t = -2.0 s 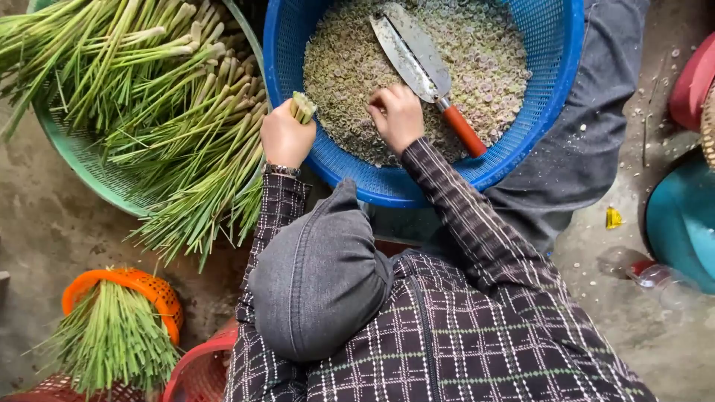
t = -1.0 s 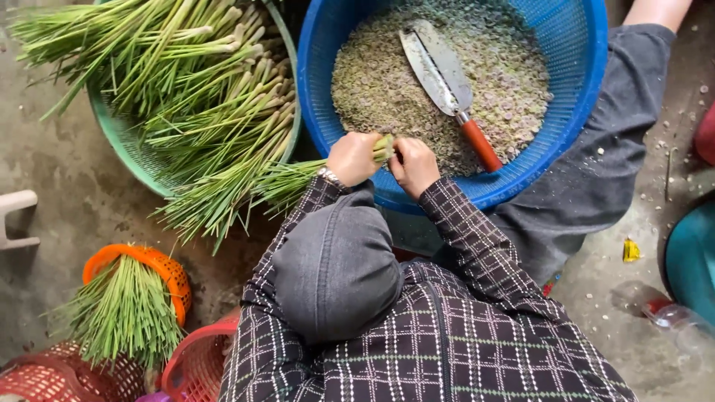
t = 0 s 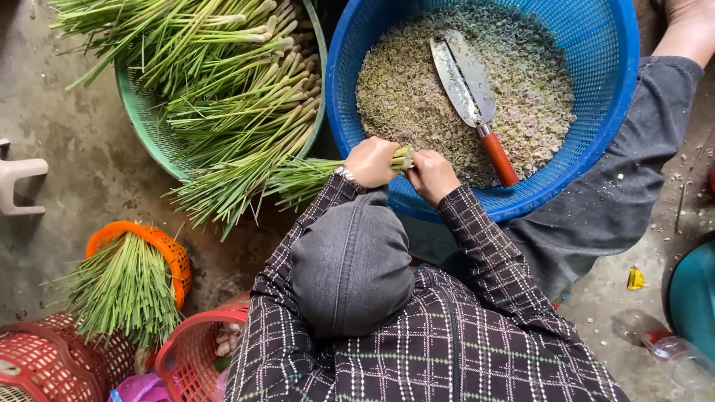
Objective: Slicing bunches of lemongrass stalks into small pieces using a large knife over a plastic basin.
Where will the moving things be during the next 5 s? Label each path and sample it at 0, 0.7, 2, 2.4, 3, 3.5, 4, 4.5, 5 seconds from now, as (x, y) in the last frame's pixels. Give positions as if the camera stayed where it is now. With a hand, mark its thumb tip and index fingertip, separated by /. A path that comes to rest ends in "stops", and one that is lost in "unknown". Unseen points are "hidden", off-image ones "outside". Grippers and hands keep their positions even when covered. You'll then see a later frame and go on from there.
large slicing knife with orange-red handle: (470, 98) (470, 98) (461, 120) (455, 119) (454, 113) (438, 122) (424, 123) (422, 123) (426, 106)
bunch of lemongrass stalks: (337, 171) (336, 168) (330, 145) (351, 129) (335, 155) (330, 142) (333, 141) (330, 141) (336, 160)
left hand: (395, 167)/(395, 160) (394, 160)/(396, 150) (373, 141)/(372, 129) (372, 125)/(404, 69) (382, 174)/(418, 156) (359, 134)/(365, 119) (361, 134)/(357, 133) (352, 134)/(351, 129) (366, 150)/(365, 140)
right hand: (407, 168)/(414, 167) (411, 152)/(413, 157) (437, 157)/(456, 126) (427, 165)/(447, 132) (426, 157)/(456, 124) (409, 167)/(411, 141) (409, 166)/(404, 143) (402, 172)/(398, 150) (406, 142)/(398, 129)

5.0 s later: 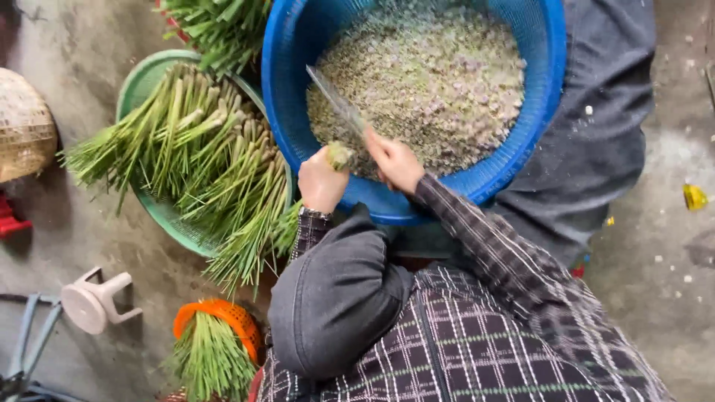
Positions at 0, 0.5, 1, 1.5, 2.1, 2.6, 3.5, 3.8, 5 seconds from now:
large slicing knife with orange-red handle: (349, 114) (325, 125) (340, 134) (350, 123) (347, 88) (339, 89) (337, 131) (334, 135) (331, 136)
bunch of lemongrass stalks: (318, 186) (324, 196) (316, 166) (340, 173) (339, 191) (350, 182) (328, 181) (320, 176) (314, 163)
left hand: (341, 165)/(339, 156) (350, 177)/(346, 170) (337, 152)/(337, 147) (365, 166)/(363, 155) (376, 172)/(365, 155) (379, 186)/(371, 191) (349, 161)/(347, 157) (332, 167)/(336, 158) (326, 154)/(324, 147)
right hand: (369, 143)/(361, 132) (350, 150)/(342, 143) (380, 175)/(375, 162) (376, 154)/(369, 134) (347, 153)/(361, 105) (350, 165)/(368, 109) (377, 170)/(367, 153) (371, 171)/(362, 154) (373, 176)/(363, 157)

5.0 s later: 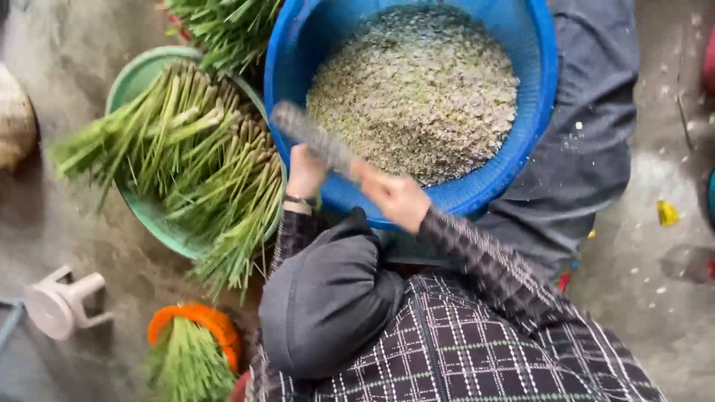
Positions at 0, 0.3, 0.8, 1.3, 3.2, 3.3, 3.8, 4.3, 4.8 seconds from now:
large slicing knife with orange-red handle: (326, 147) (326, 144) (325, 139) (348, 100) (319, 134) (315, 131) (339, 153) (327, 168) (325, 153)
bunch of lemongrass stalks: (306, 173) (306, 174) (329, 193) (322, 203) (324, 190) (322, 186) (299, 167) (306, 186) (309, 185)
left hand: (319, 165)/(317, 158) (322, 159)/(327, 159) (338, 176)/(339, 169) (361, 186)/(349, 173) (345, 179)/(344, 170) (349, 179)/(345, 170) (325, 160)/(324, 158) (349, 171)/(348, 165) (352, 174)/(348, 163)
right hand: (367, 188)/(357, 169) (371, 189)/(362, 173) (360, 173)/(353, 157) (341, 170)/(358, 122) (358, 167)/(355, 150) (350, 163)/(349, 148) (371, 179)/(368, 169) (362, 192)/(355, 171) (361, 176)/(358, 163)

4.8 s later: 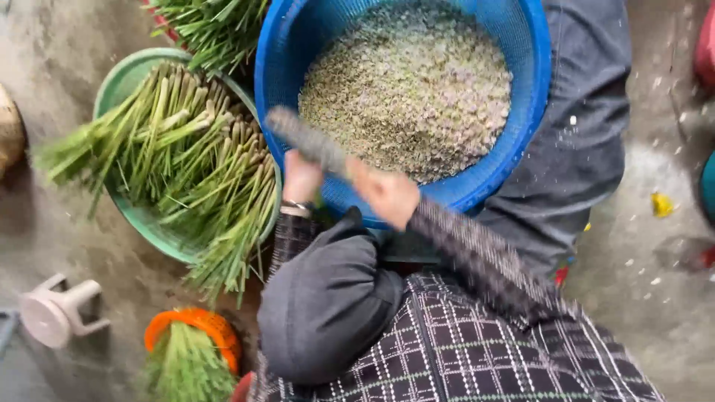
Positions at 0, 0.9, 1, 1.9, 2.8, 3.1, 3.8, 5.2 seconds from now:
large slicing knife with orange-red handle: (320, 148) (325, 162) (316, 137) (333, 134) (341, 126) (339, 123) (318, 141) (329, 103)
bunch of lemongrass stalks: (304, 181) (304, 184) (323, 186) (285, 184) (304, 198) (307, 195) (293, 198) (346, 187)
left hand: (347, 170)/(343, 159) (353, 172)/(350, 163) (355, 173)/(351, 166) (326, 162)/(324, 156) (333, 163)/(333, 159) (335, 160)/(336, 156) (325, 162)/(320, 159) (390, 190)/(375, 195)
right hand: (356, 172)/(353, 158) (359, 179)/(355, 162) (350, 168)/(347, 151) (371, 173)/(363, 153) (366, 158)/(362, 145) (369, 160)/(366, 146) (354, 172)/(349, 153) (356, 173)/(357, 120)

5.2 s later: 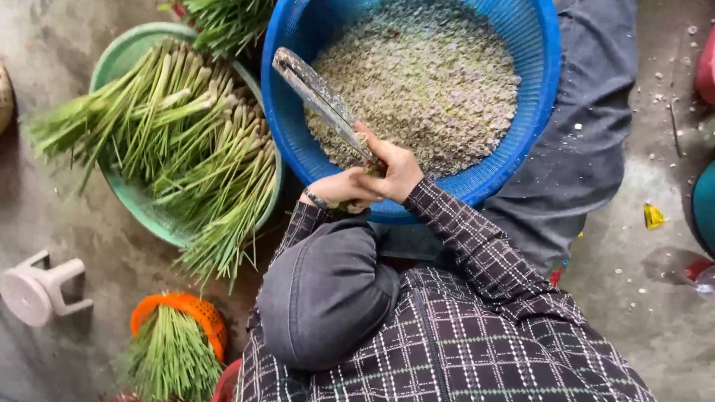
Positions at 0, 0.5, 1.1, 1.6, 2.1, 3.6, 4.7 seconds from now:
large slicing knife with orange-red handle: (331, 108) (386, 64) (340, 142) (365, 113) (356, 95) (457, 95) (461, 32)
bunch of lemongrass stalks: (342, 192) (336, 171) (322, 186) (347, 150) (363, 158) (268, 132) (382, 147)
left hand: (385, 197)/(370, 201) (378, 147)/(375, 134) (349, 150)/(349, 149) (363, 140)/(366, 133) (379, 159)/(381, 147) (349, 82)/(314, 89) (440, 125)/(425, 104)
right hand: (353, 178)/(357, 126) (385, 116)/(395, 72) (380, 168)/(374, 147) (395, 151)/(386, 138) (388, 141)/(382, 126) (439, 106)/(454, 115) (427, 110)/(446, 99)

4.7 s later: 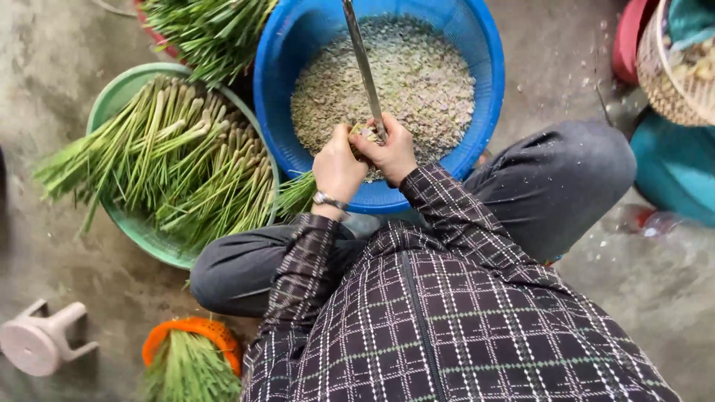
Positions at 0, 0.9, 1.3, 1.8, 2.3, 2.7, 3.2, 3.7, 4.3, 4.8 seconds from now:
large slicing knife with orange-red handle: (366, 76) (312, 120) (319, 125) (299, 128) (320, 115) (303, 140) (318, 121) (321, 113) stops
bunch of lemongrass stalks: (318, 179) (293, 165) (281, 144) (275, 168) (301, 184) (276, 175) (290, 148) (317, 165) (316, 169) (311, 169)
left hand: (366, 153)/(351, 136) (311, 150)/(308, 137) (301, 137)/(300, 130) (300, 158)/(296, 148) (327, 164)/(323, 153) (299, 154)/(304, 147) (304, 143)/(311, 142) (331, 160)/(330, 157) stops
right hand: (352, 141)/(367, 130) (345, 162)/(338, 140) (350, 161)/(343, 145) (336, 165)/(330, 151) (344, 153)/(341, 150) (342, 167)/(336, 161) (351, 163)/(347, 146) (345, 156)/(339, 147) (344, 158)/(337, 148) (345, 157)/(341, 153)

